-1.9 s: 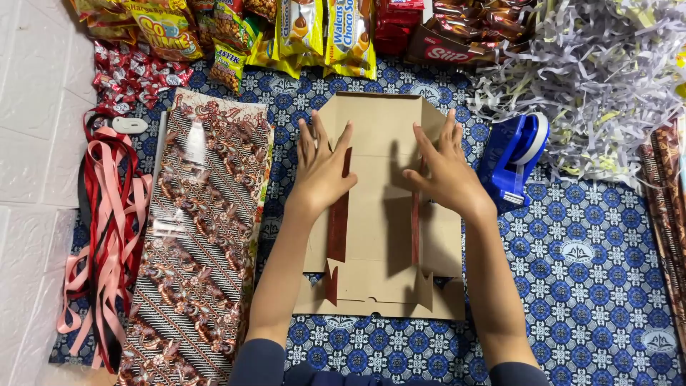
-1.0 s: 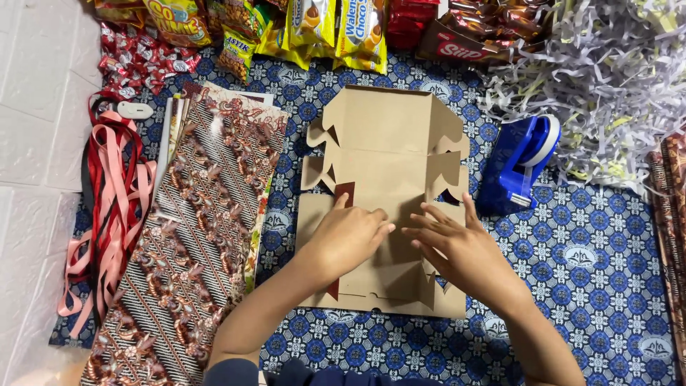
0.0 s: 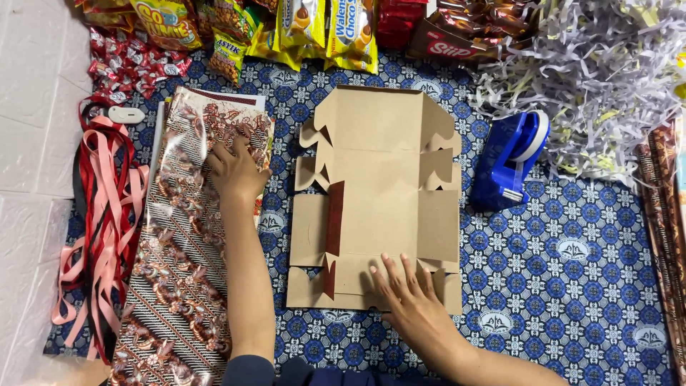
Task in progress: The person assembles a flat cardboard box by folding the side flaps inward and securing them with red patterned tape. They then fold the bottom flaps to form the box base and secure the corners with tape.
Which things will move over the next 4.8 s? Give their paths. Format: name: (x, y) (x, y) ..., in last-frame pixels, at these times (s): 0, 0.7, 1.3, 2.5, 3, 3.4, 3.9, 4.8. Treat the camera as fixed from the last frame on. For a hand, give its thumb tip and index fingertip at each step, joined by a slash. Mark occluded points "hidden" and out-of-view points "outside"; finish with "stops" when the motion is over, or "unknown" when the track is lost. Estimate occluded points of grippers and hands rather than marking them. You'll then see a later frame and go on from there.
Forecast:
left hand: (270, 172)/(244, 145) (384, 261)/(388, 245) (307, 253)/(335, 220) (314, 228)/(314, 201) (368, 167)/(370, 143) (357, 164)/(342, 135) (356, 163)/(343, 135) (310, 161)/(322, 137)
right hand: (389, 314)/(373, 266) (391, 306)/(383, 259) (411, 273)/(391, 256) (418, 241)/(411, 210) (401, 238)/(389, 208) (389, 177)/(403, 143) (392, 212)/(395, 173) (407, 196)/(405, 197)

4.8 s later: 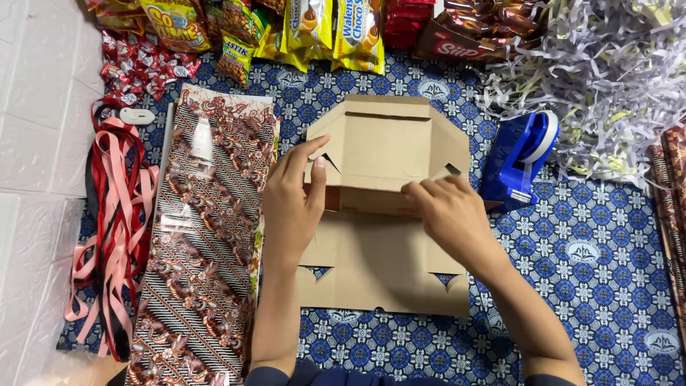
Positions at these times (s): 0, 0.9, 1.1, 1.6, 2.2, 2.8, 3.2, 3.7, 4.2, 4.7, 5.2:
left hand: (317, 161)/(329, 137) (368, 176)/(375, 146) (361, 171)/(343, 140) (382, 185)/(387, 155) (381, 183)/(380, 161) (389, 181)/(385, 151) (363, 166)/(334, 139) (369, 171)/(355, 143) (386, 179)/(378, 149) (391, 181)/(378, 150) (374, 173)/(354, 143)
right hand: (414, 196)/(412, 197) (384, 184)/(390, 152) (409, 177)/(429, 146) (386, 189)/(387, 156) (387, 189)/(385, 159) (386, 188)/(386, 156) (411, 176)/(438, 145) (402, 181)/(412, 150) (386, 191)/(383, 158) (383, 190)/(385, 156) (395, 184)/(410, 151)

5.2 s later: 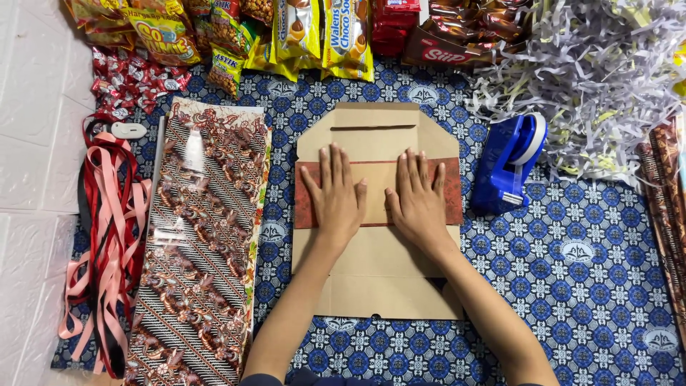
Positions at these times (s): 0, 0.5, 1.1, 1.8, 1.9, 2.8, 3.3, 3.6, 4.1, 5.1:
brown cardboard box blank with red print: (377, 193) (377, 193) (377, 195) (377, 194) (377, 195) (378, 207) stops
left hand: (365, 179)/(344, 151) (353, 177)/(331, 149) (351, 177)/(329, 149) (356, 177)/(335, 148) (370, 185)/(357, 155) (362, 178)/(362, 162) (369, 182)/(368, 152) (369, 186)/(377, 158) (367, 184)/(355, 152) (373, 184)/(374, 157)
right hand: (387, 190)/(400, 156) (396, 185)/(415, 154) (393, 188)/(408, 156) (389, 190)/(404, 157) (376, 199)/(381, 164) (396, 183)/(394, 175) (395, 188)/(389, 153) (379, 190)/(378, 160) (396, 179)/(406, 152) (381, 189)/(388, 155)

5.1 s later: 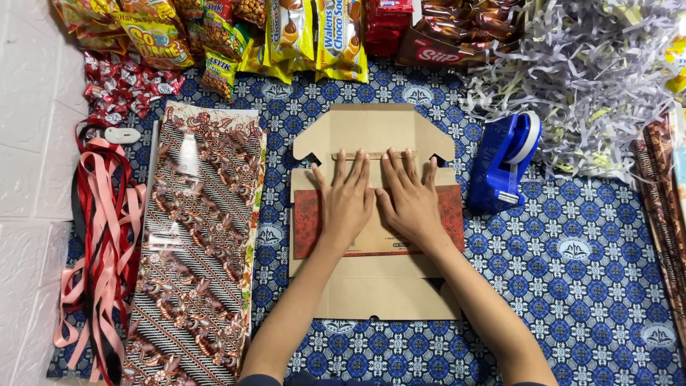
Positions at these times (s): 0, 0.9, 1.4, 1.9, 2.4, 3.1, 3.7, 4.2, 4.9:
left hand: (368, 185)/(370, 158) (371, 186)/(375, 158) (372, 184)/(372, 159) (368, 180)/(360, 152) (364, 180)/(354, 154) (373, 181)/(366, 155) (369, 180)/(363, 155) (366, 179)/(357, 152) (371, 186)/(381, 173)
right hand: (377, 190)/(383, 156) (382, 187)/(379, 157) (386, 186)/(379, 157) (383, 186)/(385, 155) (387, 183)/(395, 154) (379, 187)/(384, 155) (379, 186)/(390, 154) (379, 185)/(398, 153) (401, 163)/(399, 145)

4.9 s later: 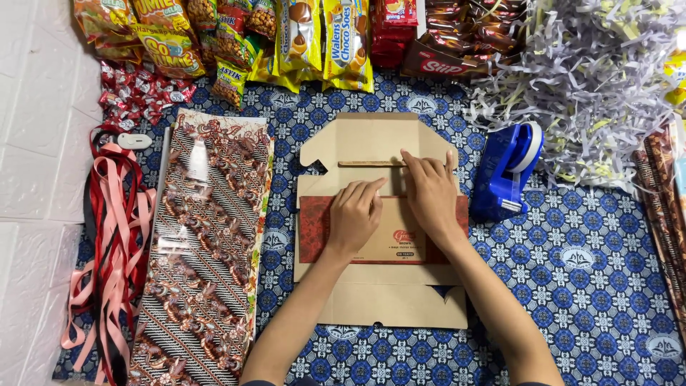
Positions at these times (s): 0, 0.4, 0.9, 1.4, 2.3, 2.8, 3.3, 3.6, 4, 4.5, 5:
brown cardboard box blank with red print: (382, 221) (380, 219) (375, 207) (373, 213) (371, 201) stops
left hand: (376, 193)/(386, 181) (396, 205)/(387, 193) (386, 235)/(391, 228) (374, 249)/(396, 239) (384, 239)/(391, 236) (386, 254)/(384, 240) (377, 190)/(376, 174) (371, 188)/(370, 155) (367, 180)/(361, 152) (370, 185)/(368, 155) (364, 181)/(358, 151)
right hand: (406, 172)/(404, 154) (398, 165)/(395, 161) (407, 137)/(405, 129) (419, 173)/(398, 162) (413, 165)/(387, 158) (388, 214)/(374, 199) (386, 216)/(374, 202) (387, 184)/(387, 160) (380, 179)/(405, 152) (384, 184)/(378, 157) (378, 182)/(389, 151)

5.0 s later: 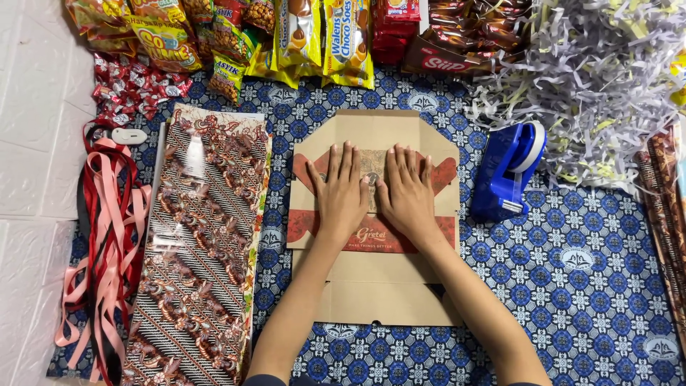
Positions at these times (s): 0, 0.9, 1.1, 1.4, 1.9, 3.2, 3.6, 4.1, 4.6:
left hand: (364, 180)/(358, 149) (367, 180)/(366, 151) (363, 177)/(349, 147) (370, 183)/(373, 154) (370, 185)/(374, 154) (381, 235)/(411, 230) (371, 265)/(378, 266) (336, 278)/(337, 251) (322, 271)/(336, 262)
right hand: (377, 180)/(389, 150) (378, 183)/(382, 152) (383, 180)/(397, 151) (376, 185)/(376, 154) (375, 185)/(379, 152) (413, 141)/(417, 109) (395, 227)/(390, 222) (433, 304)/(420, 322) (462, 290)/(442, 258)

